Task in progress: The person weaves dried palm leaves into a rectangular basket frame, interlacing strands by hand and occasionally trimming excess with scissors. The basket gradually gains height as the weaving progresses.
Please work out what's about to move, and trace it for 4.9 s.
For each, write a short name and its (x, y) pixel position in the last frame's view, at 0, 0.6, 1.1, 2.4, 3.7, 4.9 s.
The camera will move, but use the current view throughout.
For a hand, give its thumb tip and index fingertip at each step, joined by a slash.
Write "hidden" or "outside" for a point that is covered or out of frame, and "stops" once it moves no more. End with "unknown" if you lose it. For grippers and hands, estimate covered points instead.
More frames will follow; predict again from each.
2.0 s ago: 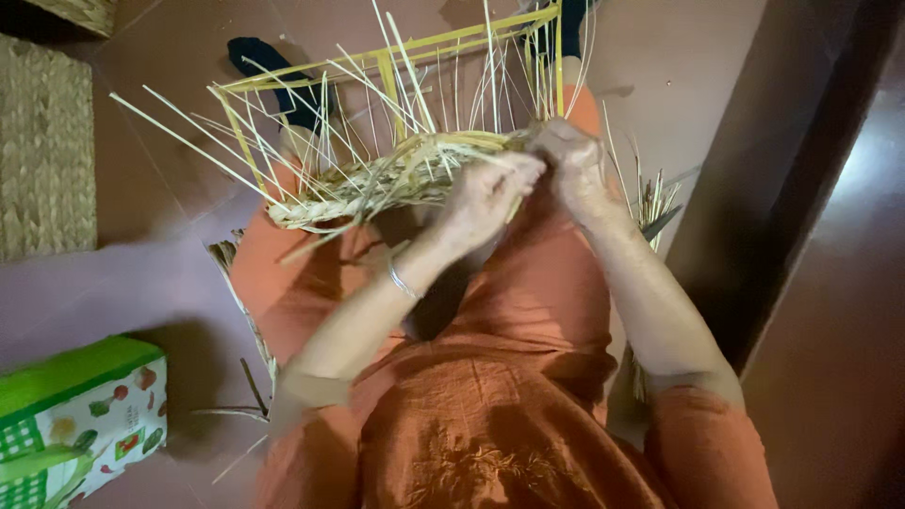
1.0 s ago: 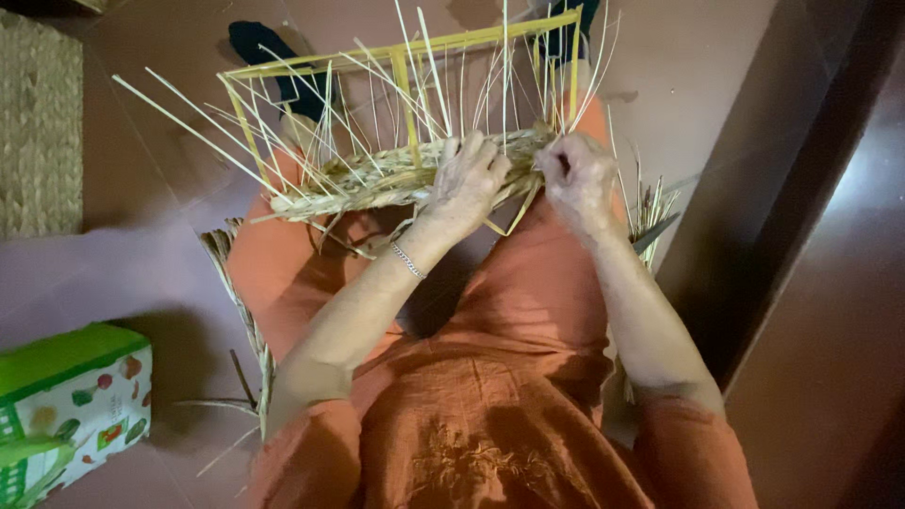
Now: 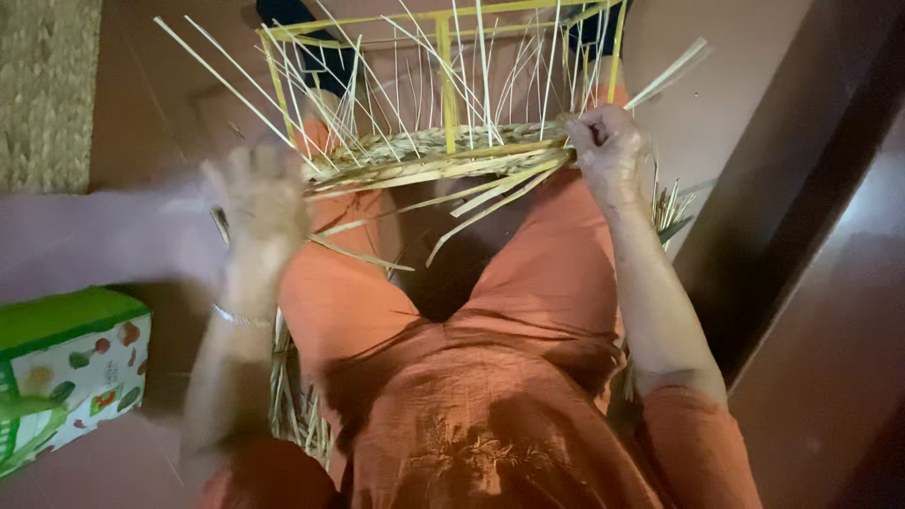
left hand: (313, 204)/(289, 170) (478, 180)/(472, 179) (511, 161)/(518, 135) (534, 167)/(540, 124) (496, 176)/(506, 149) (473, 155)/(450, 156)
right hand: (572, 120)/(585, 118) (562, 125)/(553, 118) (555, 143)/(551, 135) (551, 138)/(541, 131) (552, 132)/(562, 128) (586, 92)/(591, 86)

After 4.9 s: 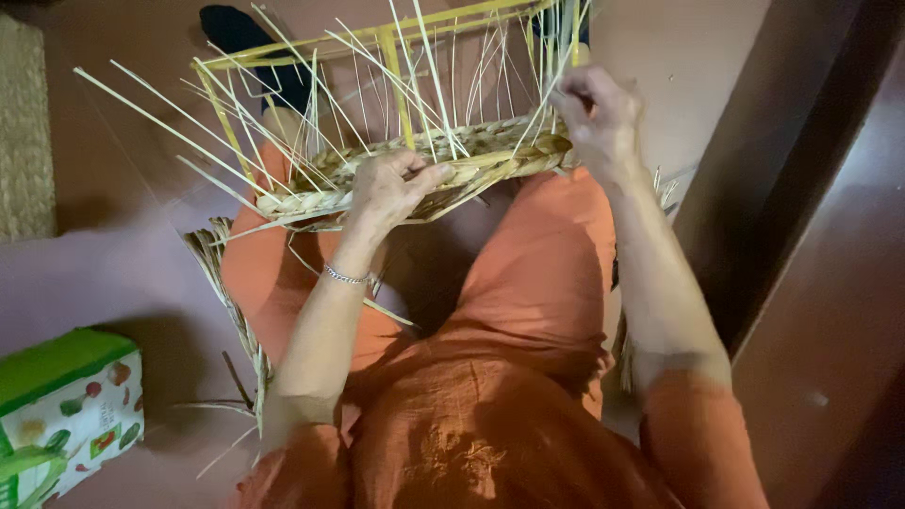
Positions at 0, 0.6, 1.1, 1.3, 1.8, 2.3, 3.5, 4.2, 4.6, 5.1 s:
left hand: (449, 170)/(426, 172) (437, 166)/(423, 169) (431, 178)/(412, 180) (441, 205)/(431, 186) (434, 191)/(438, 176) (464, 175)/(466, 149) (437, 175)/(429, 151) (404, 189)/(398, 177) (461, 226)/(438, 194) (427, 159)/(421, 152)
right hand: (560, 92)/(565, 86) (552, 131)/(553, 119) (515, 119)/(523, 101) (520, 110)/(510, 109) (506, 171)/(483, 147) (502, 138)/(501, 126) (490, 153)/(483, 145) (488, 125)/(498, 121) (479, 125)/(480, 130) (478, 157)/(475, 142)

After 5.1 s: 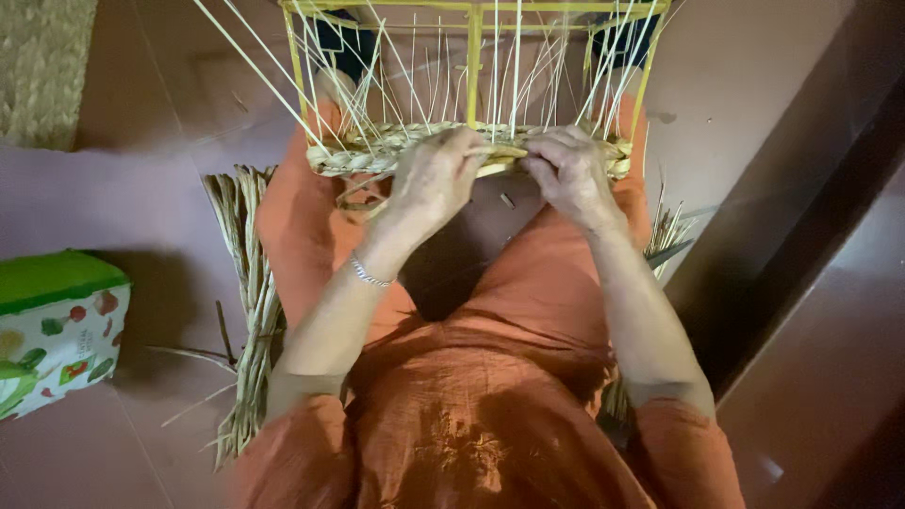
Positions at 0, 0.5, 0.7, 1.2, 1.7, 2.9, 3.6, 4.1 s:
rectangular basket frame with woven base: (472, 99) (471, 97) (471, 96) (474, 100) (472, 101) (468, 110) (460, 131) (462, 122)
black-handled scissors: (659, 259) (659, 259) (659, 259) (659, 259) (659, 259) hidden (642, 295) (649, 305)
left hand: (482, 151)/(477, 144) (489, 150)/(492, 142) (508, 122)/(508, 119) (506, 184)/(504, 143) (470, 176)/(459, 177) (469, 153)/(450, 151) (455, 183)/(453, 168) (517, 213)/(539, 172)
right hand: (526, 161)/(527, 146) (535, 148)/(546, 150) (536, 147)/(545, 146) (539, 158)/(535, 157) (520, 138)/(527, 147) (646, 163)/(637, 153) (600, 299)/(623, 305) (626, 300)/(652, 301)

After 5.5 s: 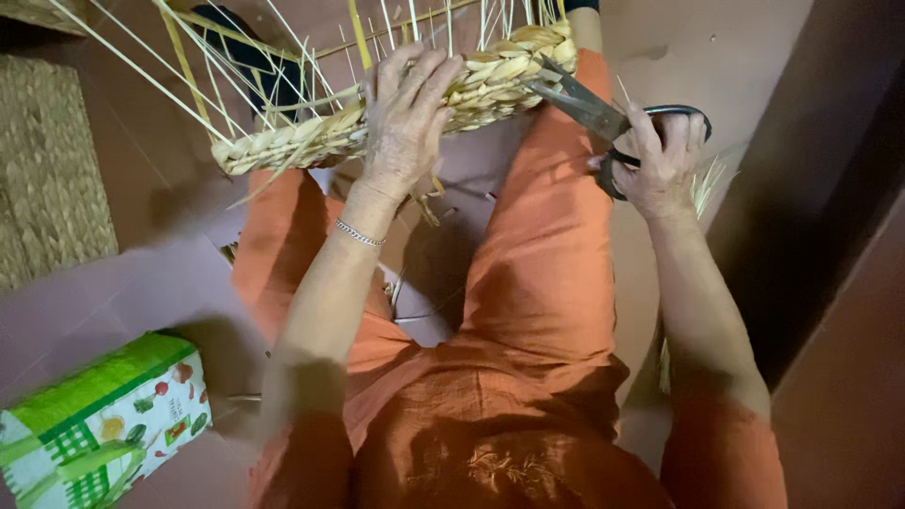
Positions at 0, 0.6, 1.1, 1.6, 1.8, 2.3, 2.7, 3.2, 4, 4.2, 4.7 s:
rectangular basket frame with woven base: (371, 64) (379, 57) (377, 53) (374, 57) (364, 40) (364, 40) (323, 25) (350, 10) (356, 46) (344, 41) (337, 44)
black-handled scissors: (617, 127) (611, 108) (608, 119) (659, 217) (648, 251) hidden hidden hidden hidden hidden hidden
long dried palm leaf strand: hidden hidden hidden hidden hidden hidden hidden (239, 249) (269, 139) (265, 156) (265, 127)
left hand: (445, 112)/(455, 60) (456, 104)/(462, 51) (453, 105)/(463, 54) (377, 161)/(373, 145) (315, 175)/(307, 164) (203, 232)/(194, 227) (253, 261)/(248, 263) (238, 259)/(231, 251) (367, 106)/(359, 93) (350, 111)/(348, 86) (383, 88)/(372, 77)
right hand: (621, 150)/(634, 111) (586, 133)/(623, 81) (580, 141)/(620, 87) (645, 220)/(675, 193) (641, 250)/(658, 239) (588, 30)/(588, 32) outside outside (416, 52)/(415, 42) (422, 64)/(424, 60) (430, 84)/(425, 83)

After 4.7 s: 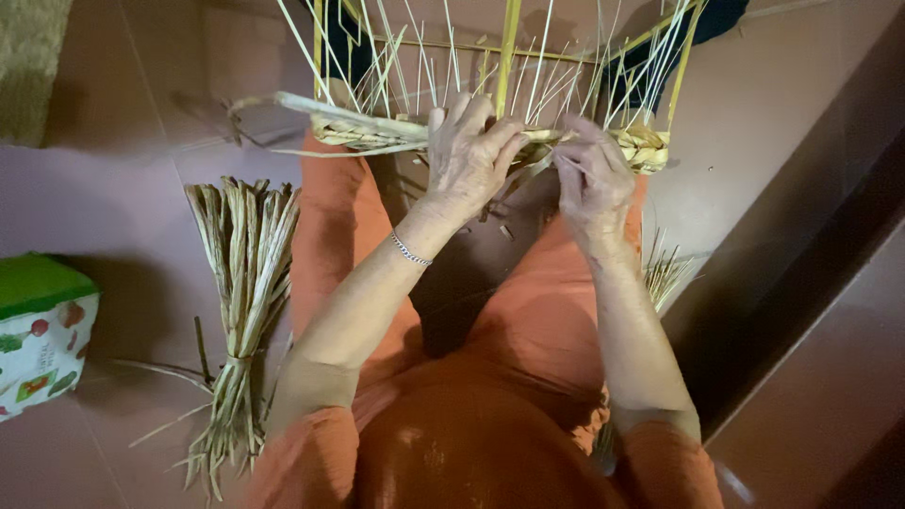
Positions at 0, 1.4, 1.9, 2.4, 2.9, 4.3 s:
rectangular basket frame with woven base: (501, 92) (501, 87) (493, 104) (497, 105) (499, 101) (495, 111)
long dried palm leaf strand: (393, 129) (398, 128) (399, 149) (398, 159) (389, 228) (384, 239)
left hand: (523, 143)/(519, 131) (448, 179)/(435, 165) (468, 186)/(476, 165) (497, 144)/(503, 130) (465, 118)/(493, 131) (454, 220)/(460, 206)
right hand: (562, 157)/(564, 156) (525, 157)/(520, 124) (535, 150)/(530, 140) (541, 142)/(542, 134) (533, 139)/(533, 123) (529, 141)/(511, 136)

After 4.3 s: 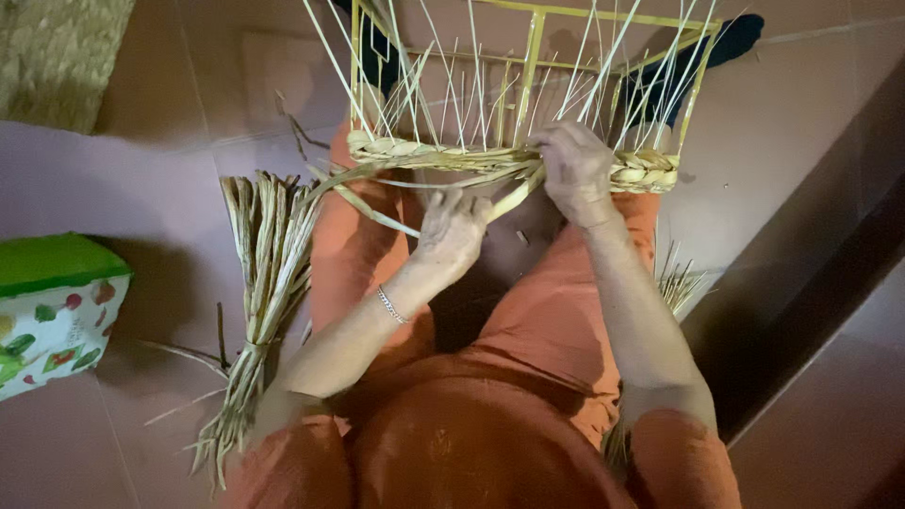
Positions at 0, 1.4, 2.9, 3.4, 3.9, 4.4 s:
long dried palm leaf strand: (407, 230) (437, 97) (471, 13) outside (565, 1) (630, 4)
left hand: (474, 218)/(480, 204) (515, 204)/(525, 180) (496, 136)/(503, 134) (518, 105)/(529, 82) (499, 109)/(500, 116) (513, 104)/(512, 107)
right hand: (550, 143)/(534, 137) (543, 155)/(542, 143) (548, 129)/(575, 105) (526, 132)/(528, 130) (532, 125)/(536, 117) (517, 136)/(519, 132)

